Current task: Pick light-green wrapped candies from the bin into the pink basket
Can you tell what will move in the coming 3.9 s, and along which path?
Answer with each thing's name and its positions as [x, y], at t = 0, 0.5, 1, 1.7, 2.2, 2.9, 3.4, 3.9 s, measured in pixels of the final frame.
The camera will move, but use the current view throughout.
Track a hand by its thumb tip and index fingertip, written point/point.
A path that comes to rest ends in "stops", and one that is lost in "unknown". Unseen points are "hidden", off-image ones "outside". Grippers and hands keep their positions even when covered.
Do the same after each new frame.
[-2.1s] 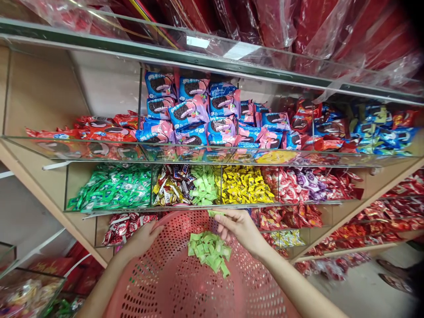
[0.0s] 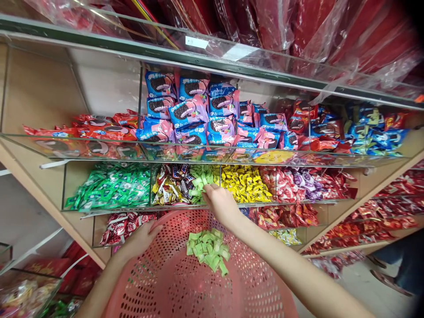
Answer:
light-green wrapped candy: hidden hidden [198, 186] [208, 201] hidden hidden hidden hidden
light-green wrapped candy: hidden hidden hidden hidden hidden hidden [220, 205] [221, 215]
right hand: [207, 193]/[205, 195] [205, 175]/[201, 178] [201, 177]/[200, 185] [213, 206]/[212, 200] [220, 224]/[215, 224] [208, 200]/[205, 203] [226, 204]/[228, 209] [230, 211]/[228, 216]

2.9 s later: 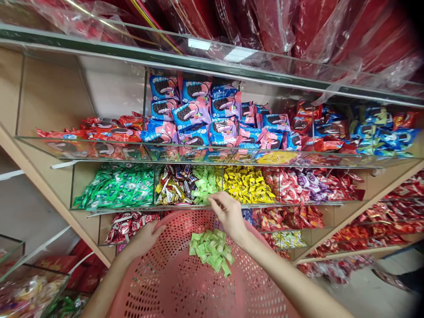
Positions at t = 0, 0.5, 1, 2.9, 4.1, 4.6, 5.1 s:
light-green wrapped candy: hidden [223, 205] [224, 215] hidden hidden hidden hidden
right hand: [210, 200]/[207, 203] [228, 204]/[230, 209] [232, 212]/[230, 216] [218, 205]/[220, 209] [227, 219]/[226, 220] [212, 182]/[213, 184] [207, 177]/[206, 177]

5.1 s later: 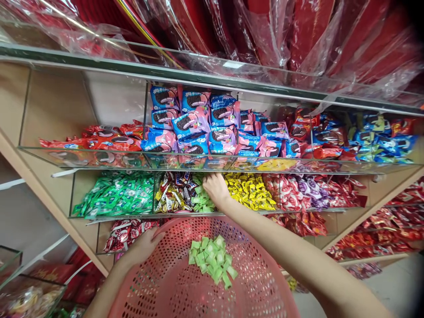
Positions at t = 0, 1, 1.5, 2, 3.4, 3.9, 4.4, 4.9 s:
pink perforated plastic basket: [203, 281] [203, 283] [203, 284] [203, 283] [203, 274] stops
right hand: [208, 183]/[206, 184] [209, 210]/[212, 212] [219, 246]/[221, 247] unknown

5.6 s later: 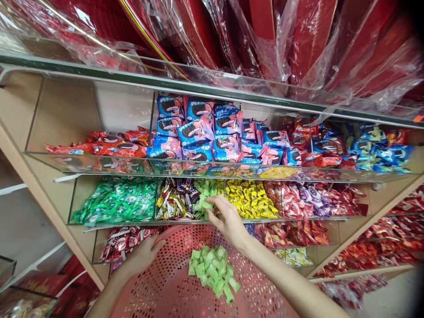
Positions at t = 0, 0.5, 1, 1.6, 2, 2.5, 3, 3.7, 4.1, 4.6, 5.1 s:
light-green wrapped candy: [206, 205] [212, 222] [218, 227] hidden hidden hidden hidden hidden hidden hidden hidden
light-green wrapped candy: hidden hidden hidden hidden hidden hidden [207, 205] [211, 249] hidden hidden hidden
right hand: [209, 210]/[204, 205] [215, 227]/[212, 226] [221, 234]/[222, 214] [225, 237]/[221, 223] [210, 207]/[211, 210] [208, 204]/[207, 208] [216, 202]/[215, 209] [218, 241]/[219, 252] [224, 244]/[222, 248] [204, 202]/[205, 203] [205, 198]/[205, 199]

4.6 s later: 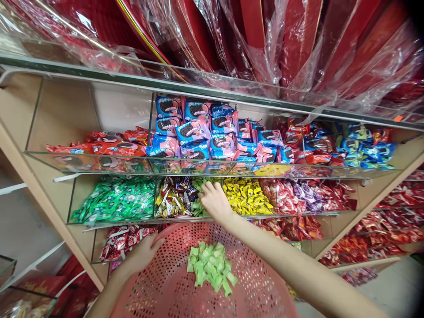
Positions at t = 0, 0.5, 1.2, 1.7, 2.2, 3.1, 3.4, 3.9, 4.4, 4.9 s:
light-green wrapped candy: hidden hidden [202, 217] [204, 226] hidden hidden hidden hidden hidden hidden
light-green wrapped candy: hidden hidden hidden hidden hidden hidden hidden [202, 197] [204, 210] [214, 240]
right hand: [202, 199]/[203, 200] [203, 196]/[203, 197] [209, 225]/[209, 225] [214, 231]/[211, 234] [224, 252]/[221, 252] [205, 192]/[203, 192] [206, 191]/[203, 193] [205, 201]/[203, 200] [209, 214]/[209, 210] [223, 238]/[225, 246]

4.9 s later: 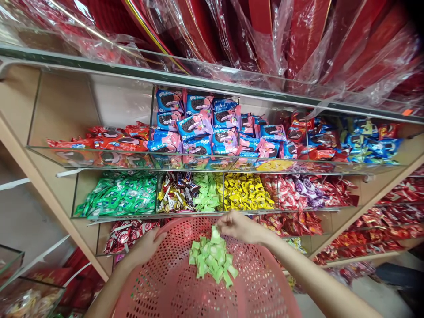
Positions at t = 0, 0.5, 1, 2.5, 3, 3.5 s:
right hand: [224, 232]/[227, 240] [211, 209]/[207, 211] [201, 200]/[197, 200] [214, 224]/[206, 224] [222, 219]/[214, 218] [209, 189]/[205, 192]

